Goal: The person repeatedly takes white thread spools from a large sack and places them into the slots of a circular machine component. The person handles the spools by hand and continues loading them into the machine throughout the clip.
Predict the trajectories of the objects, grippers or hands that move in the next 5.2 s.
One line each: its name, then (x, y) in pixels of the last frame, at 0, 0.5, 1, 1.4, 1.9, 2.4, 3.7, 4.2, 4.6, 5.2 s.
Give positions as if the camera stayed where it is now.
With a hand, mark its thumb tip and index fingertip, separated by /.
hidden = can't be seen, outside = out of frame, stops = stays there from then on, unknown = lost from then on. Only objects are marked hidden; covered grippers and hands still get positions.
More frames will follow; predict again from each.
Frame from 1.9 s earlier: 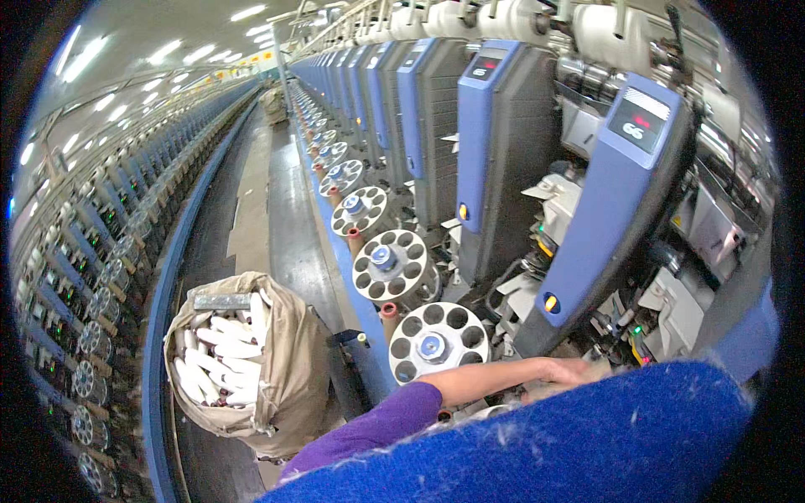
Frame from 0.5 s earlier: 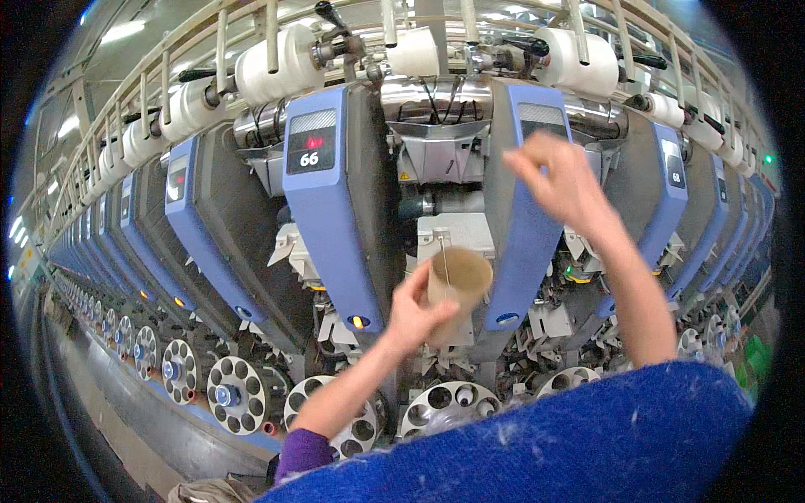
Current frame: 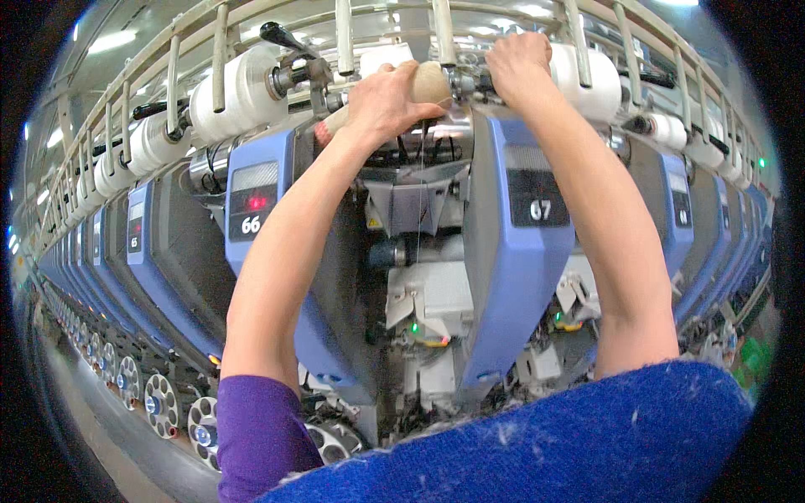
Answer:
brown cardboard cone: (390, 101) (402, 78) hidden hidden hidden hidden hidden hidden hidden hidden
black cradle lever: (501, 63) (502, 43) hidden hidden hidden hidden hidden hidden hidden hidden
bunch of white thread spools: hidden hidden hidden hidden hidden outside outside outside outside (374, 487)
left hand: (441, 111)/(414, 67) (450, 94)/(441, 53) (393, 435)/(398, 419) outside outside unknown
right hand: (511, 70)/(515, 66) (525, 36)/(523, 26) (515, 320)/(521, 318) (507, 353)/(510, 358) (469, 374)/(482, 362) outside outside outside (367, 494)/(362, 480) (396, 443)/(394, 440)

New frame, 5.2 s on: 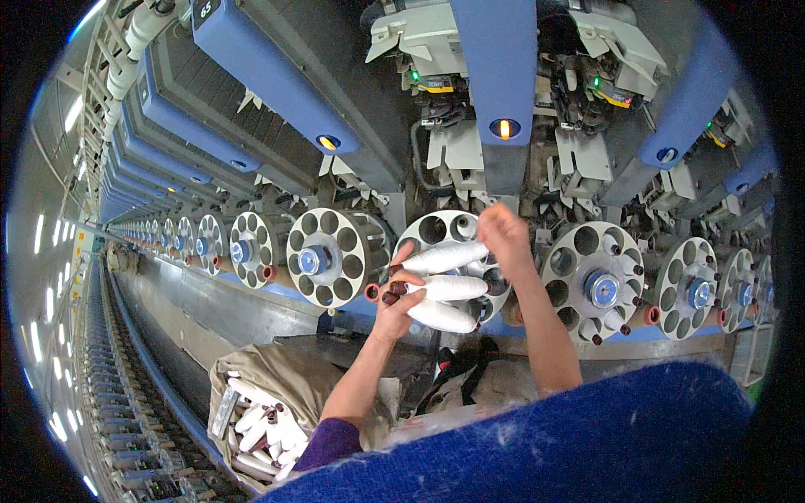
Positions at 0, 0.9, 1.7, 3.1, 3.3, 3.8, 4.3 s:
large beige sack of spools: (287, 412) (287, 412) (287, 412) (287, 412) (287, 412) (296, 426) (282, 413)
bunch of white thread spools: (440, 287) (465, 288) (458, 309) hidden hidden hidden hidden
left hand: (424, 295)/(420, 287) (473, 286)/(466, 245) (470, 299)/(473, 274) (291, 467)/(289, 466) (322, 465)/(310, 454) (325, 466)/(315, 448) (310, 467)/(298, 452)
right hand: (471, 228)/(470, 225) (483, 264)/(480, 269) (471, 299)/(474, 303) (444, 227)/(438, 204) (311, 426)/(302, 421) (286, 414)/(274, 402) (294, 427)/(297, 418)

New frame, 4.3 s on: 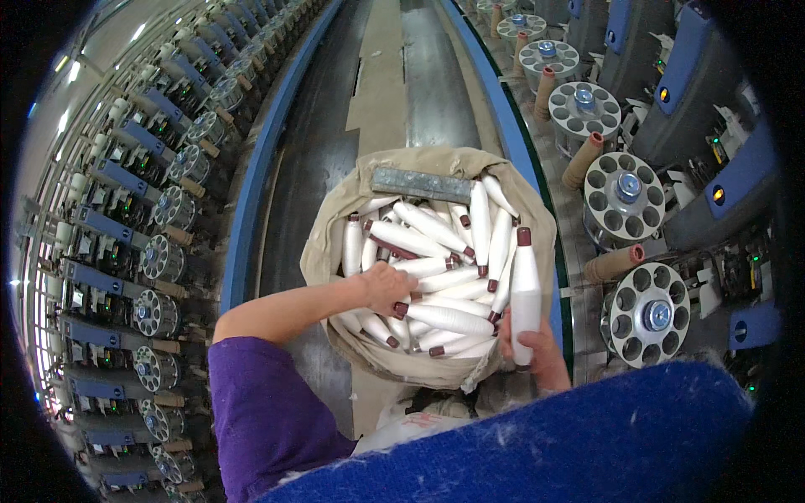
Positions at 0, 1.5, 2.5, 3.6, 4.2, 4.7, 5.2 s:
bunch of white thread spools: (459, 312) (576, 354) (664, 370) (656, 362) (652, 360) (652, 391) hidden
left hand: (392, 313)/(402, 288) (586, 320)/(598, 319) (671, 360)/(679, 345) (671, 330)/(670, 331) (680, 325)/(676, 336) (656, 397)/(663, 387) (611, 365)/(625, 354)
right hand: (524, 332)/(506, 311) (597, 375)/(617, 347) (690, 372)/(688, 368) (644, 378)/(648, 374) (633, 379)/(648, 369) (673, 395)/(671, 398) (710, 383)/(718, 384)

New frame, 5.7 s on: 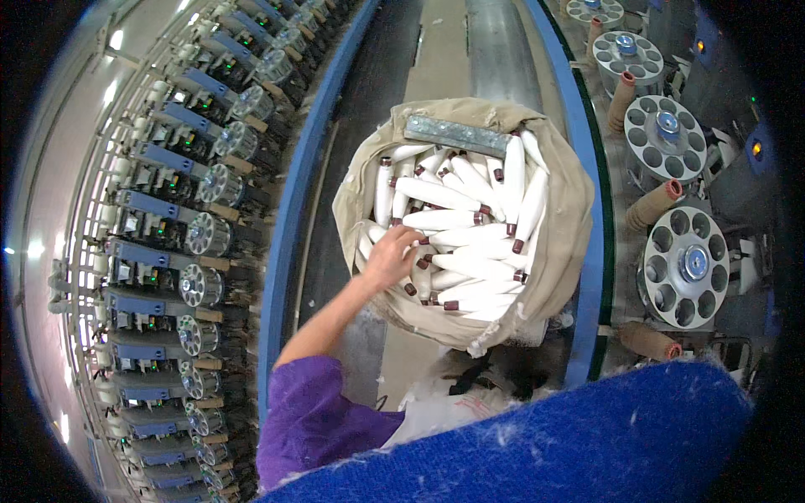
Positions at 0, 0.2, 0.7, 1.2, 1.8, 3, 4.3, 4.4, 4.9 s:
large beige sack of spools: (463, 224) (457, 218) (467, 166) stops
bunch of white thread spools: hidden (393, 264) (414, 243) (410, 212) (563, 282) (703, 332) (700, 332) (694, 322) (683, 336)
left hand: (414, 251)/(421, 238) (393, 257)/(408, 244) (399, 281)/(416, 274) (374, 196)/(383, 190) (565, 237)/(602, 224) (705, 318)/(710, 309) (722, 286)/(722, 298) (724, 265)/(721, 289) (694, 332)/(681, 340)

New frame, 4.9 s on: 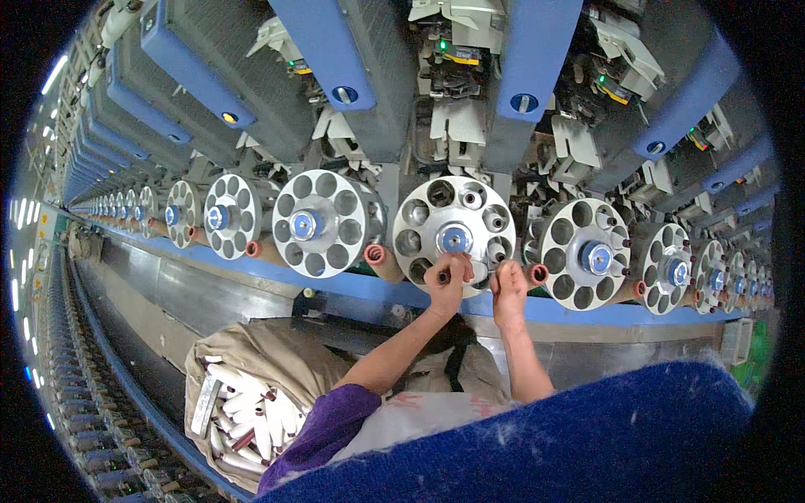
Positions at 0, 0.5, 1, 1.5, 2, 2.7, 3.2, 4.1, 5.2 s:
large beige sack of spools: (262, 405) (262, 405) (262, 405) (262, 405) (262, 405) (262, 405) (255, 416) (217, 392) (217, 392)
bunch of white thread spools: (453, 273) (451, 271) (480, 271) (480, 271) hidden hidden hidden hidden hidden
bunch of white thread spools: hidden hidden hidden hidden (304, 438) (269, 491) (291, 428) (234, 445) (379, 287)
left hand: (454, 255)/(460, 270) (436, 249)/(447, 270) (492, 270)/(482, 239) (436, 268)/(436, 251) (312, 433)/(299, 428) (248, 488)/(252, 484) (275, 428)/(278, 423) (200, 438)/(207, 433) (320, 274)/(335, 239)
right hand: (505, 262)/(499, 271) (484, 279)/(478, 270) (497, 250)/(494, 249) (510, 153)/(516, 143) unknown

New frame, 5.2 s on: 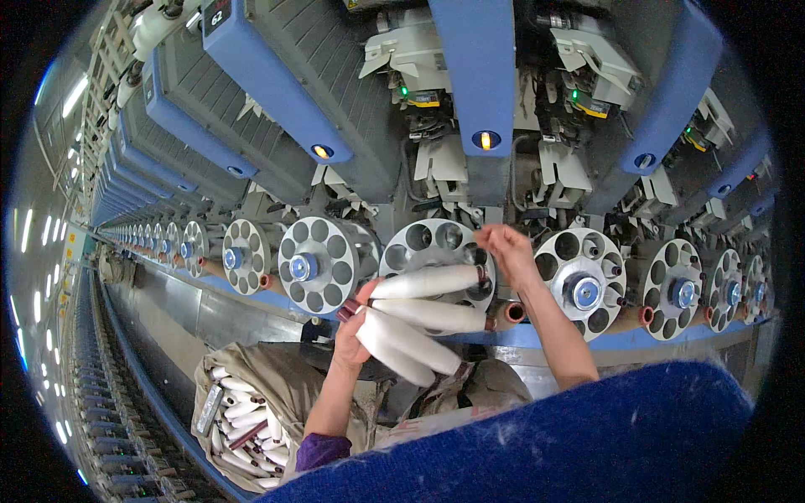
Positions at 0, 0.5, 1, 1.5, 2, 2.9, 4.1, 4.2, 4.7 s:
bunch of white thread spools: (418, 321) (417, 288) (419, 284) (417, 290) (433, 300) (447, 306) (451, 307) hidden hidden
left hand: (367, 311)/(378, 280) (386, 272)/(387, 256) (380, 262)/(385, 256) (399, 270)/(401, 264) (420, 290)/(418, 284) (446, 305)/(445, 297) (464, 316)/(464, 289) (436, 293)/(437, 277) (397, 343)/(394, 324)
right hand: (492, 236)/(488, 239) (490, 260)/(487, 258) (488, 257)/(493, 258) (500, 265)/(497, 265) (503, 277)/(498, 285) (498, 277)/(496, 285) (444, 293)/(449, 296) (438, 285)/(441, 287) (528, 149)/(533, 142)

